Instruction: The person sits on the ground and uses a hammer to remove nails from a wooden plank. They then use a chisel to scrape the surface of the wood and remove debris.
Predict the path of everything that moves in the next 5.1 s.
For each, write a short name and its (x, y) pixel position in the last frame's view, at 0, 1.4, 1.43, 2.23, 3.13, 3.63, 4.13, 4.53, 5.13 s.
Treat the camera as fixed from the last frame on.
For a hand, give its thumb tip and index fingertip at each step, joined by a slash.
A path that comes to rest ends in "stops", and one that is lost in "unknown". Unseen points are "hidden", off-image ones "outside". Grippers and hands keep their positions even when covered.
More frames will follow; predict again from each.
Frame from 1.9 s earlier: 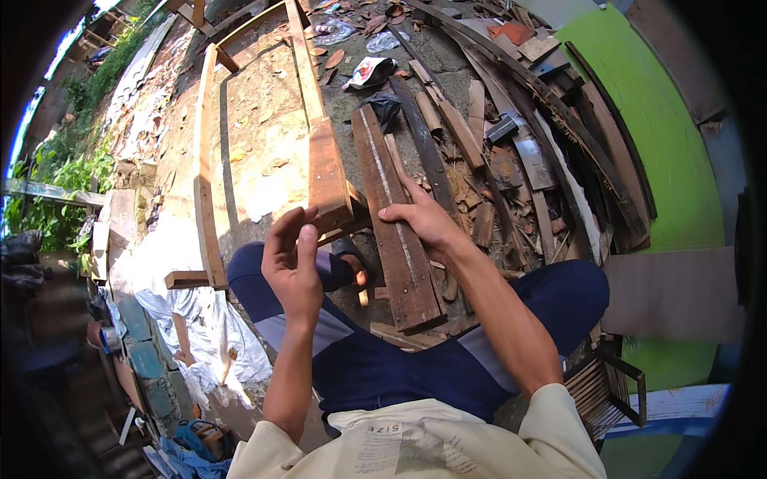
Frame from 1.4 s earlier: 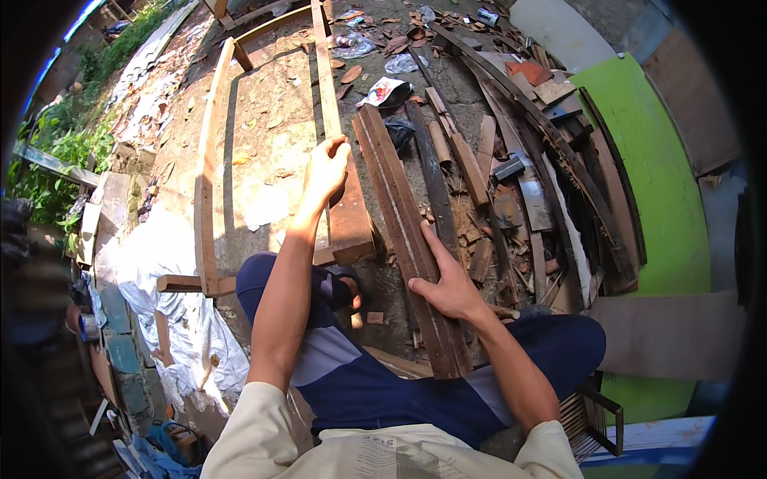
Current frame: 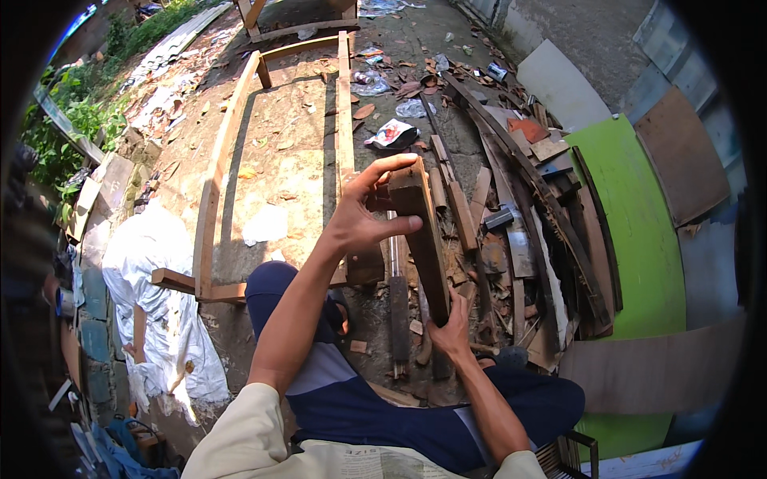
brown wooden plank with a white stripe: (423, 239) (395, 302) (394, 300) (404, 286) (397, 287) stops
left hand: (418, 222)/(407, 158) (329, 173)/(333, 173) (330, 172)/(334, 172) (352, 176)/(358, 172) (352, 175)/(351, 173) (353, 174)/(354, 172) (356, 174)/(356, 173) (353, 175)/(356, 173) (346, 174)/(352, 173)
right hand: (434, 318)/(450, 285) (386, 263)/(399, 248) (387, 262)/(400, 248) (393, 251)/(397, 231) (385, 246)/(389, 230) (384, 256)/(390, 230) (385, 255)/(390, 230) (378, 257)/(388, 229) (376, 257)/(386, 231)

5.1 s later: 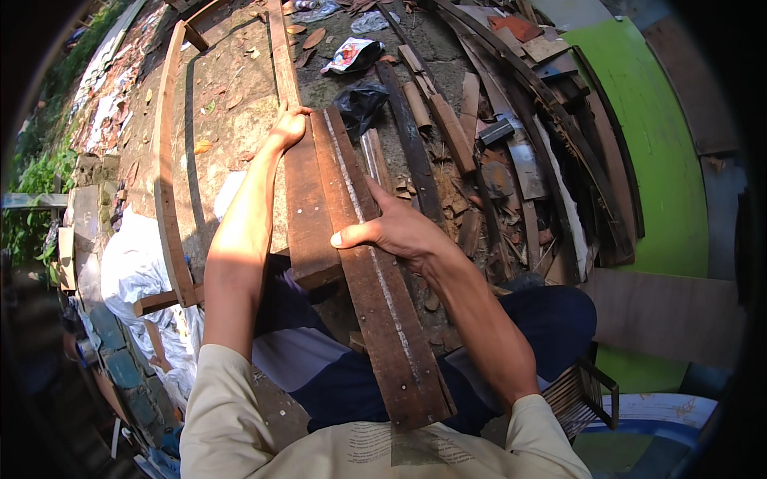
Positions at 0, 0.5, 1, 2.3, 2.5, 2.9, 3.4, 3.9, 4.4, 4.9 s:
brown wooden plank with a white stripe: (374, 266) (375, 264) (382, 262) (392, 255) (396, 267) (375, 266) (374, 263) (375, 262) (377, 259) (387, 255)
left hand: (301, 116)/(310, 112) (309, 113)/(310, 112) (314, 112)/(318, 112) (306, 112)/(308, 106) (307, 114)/(314, 107) (303, 117)/(311, 113) (307, 116)/(312, 112) (314, 114)/(309, 114) (316, 112)/(315, 110) (321, 109)/(320, 108)
right hand: (335, 241)/(352, 187) (338, 243)/(348, 185) (386, 190)/(359, 192) (376, 220)/(370, 215) (378, 222)/(372, 223) (363, 233)/(356, 221) (365, 237)/(360, 219) (357, 246)/(356, 214) (369, 230)/(361, 216) (389, 216)/(363, 252)

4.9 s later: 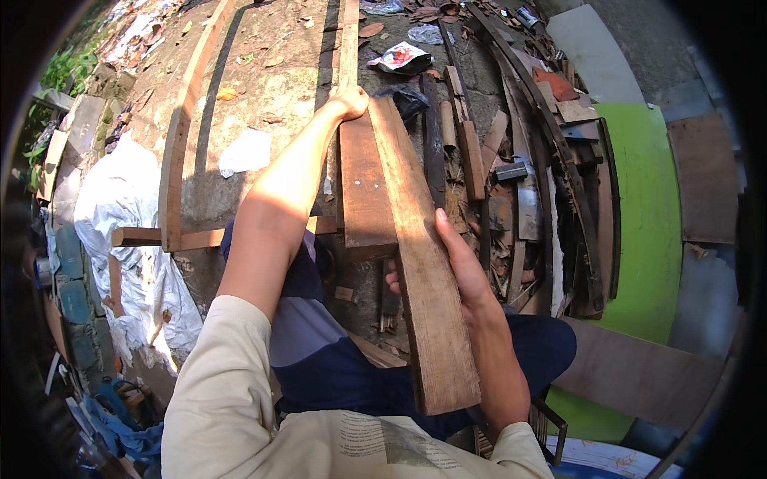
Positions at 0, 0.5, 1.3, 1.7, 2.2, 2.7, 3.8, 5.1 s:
right hand: (437, 214)/(396, 241) (429, 242)/(408, 247) (434, 246)/(406, 243) (425, 249)/(408, 242) (420, 252)/(405, 234) (419, 251)/(405, 229) (422, 246)/(402, 247) (429, 252)/(411, 242)

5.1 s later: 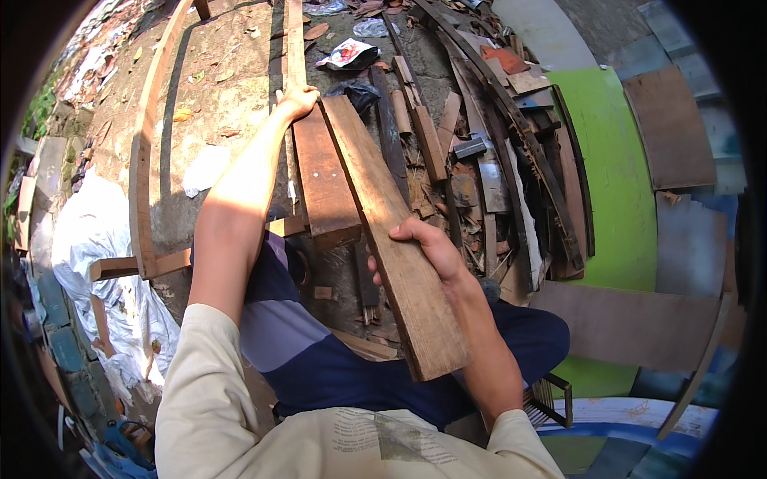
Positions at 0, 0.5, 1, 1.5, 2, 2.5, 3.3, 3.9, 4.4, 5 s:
brown wooden plank with a white stripe: (394, 236) (458, 205) (453, 225) (388, 321) (420, 371) (427, 359) (443, 271) (370, 226) (354, 239) (337, 260)
left hand: (318, 93)/(317, 91) (415, 85)/(402, 55) (500, 254)/(515, 201) (464, 283)/(440, 295) (472, 332)/(447, 340) (462, 328)/(437, 336) (469, 237)/(444, 253) (366, 202)/(367, 214) (349, 228)/(351, 226) (334, 252)/(330, 252)
right hand: (394, 231)/(376, 226) (455, 250)/(474, 209) (477, 270)/(483, 252) (462, 305)/(438, 322) (457, 346)/(451, 366) (450, 347)/(444, 355) (504, 260)/(518, 263) (436, 264)/(440, 252) (405, 282)/(408, 279) (397, 266)/(399, 263)

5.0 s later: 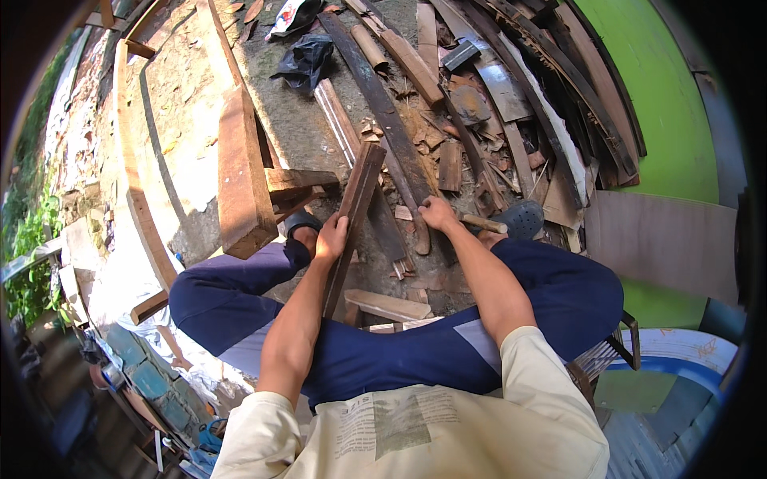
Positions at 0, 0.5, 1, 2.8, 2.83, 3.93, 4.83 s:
brown wooden plank with a white stripe: (351, 222) (373, 201) (401, 173) (405, 194) (405, 194) (424, 197) (388, 180)
hand saw with wooden handle: (475, 158) (473, 154) (510, 118) (441, 269) (442, 270) (459, 254) (464, 239)
left hand: (344, 216)/(344, 215) (362, 199)/(363, 190) (384, 154)/(391, 143) (391, 173)/(398, 171) (391, 172)/(398, 170) (408, 182)/(416, 174) (372, 164)/(378, 165)
right hand: (420, 209)/(424, 204) (483, 206)/(492, 198) (530, 155)/(534, 158) (493, 267)/(503, 260) (493, 267)/(502, 260) (492, 265)/(504, 259) (511, 268)/(518, 270)

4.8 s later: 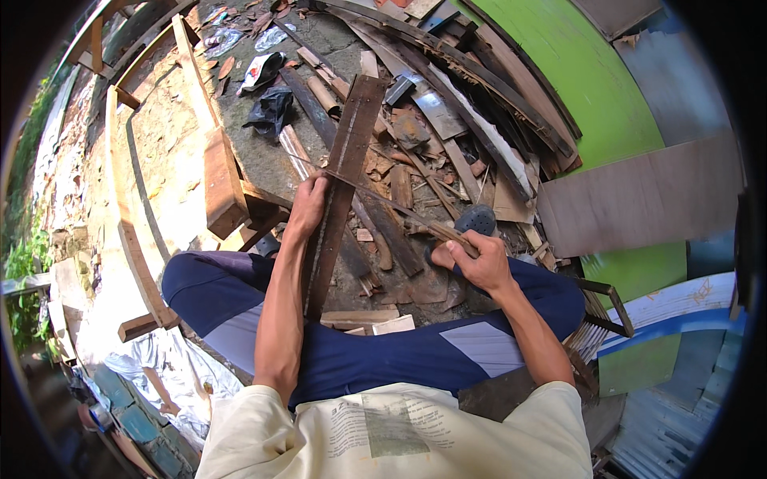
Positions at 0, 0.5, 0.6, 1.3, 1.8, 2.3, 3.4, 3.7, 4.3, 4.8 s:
brown wooden plank with a white stripe: (340, 192) (348, 195) (354, 198) (363, 260) (353, 241) (353, 246) (347, 251) (342, 238) stops
hand saw with wooden handle: (393, 206) (437, 142) (451, 137) (497, 141) (468, 154) (466, 172) (457, 173) stops
left hand: (325, 177)/(333, 181) (336, 176)/(340, 182) (344, 179)/(348, 180) (359, 254)/(357, 250) (362, 235)/(355, 226) (358, 259)/(345, 225) (347, 265)/(340, 235) (344, 256)/(333, 228) (354, 247)/(344, 213) (335, 261)/(327, 228)
right hand: (454, 243)/(464, 247) (500, 203)/(496, 219) (503, 198)/(496, 215) (524, 192)/(515, 206) (496, 195)/(491, 209) (479, 218)/(486, 210) (396, 207)/(416, 192) (381, 211)/(398, 193) (407, 248)/(411, 228) (437, 214)/(453, 204)

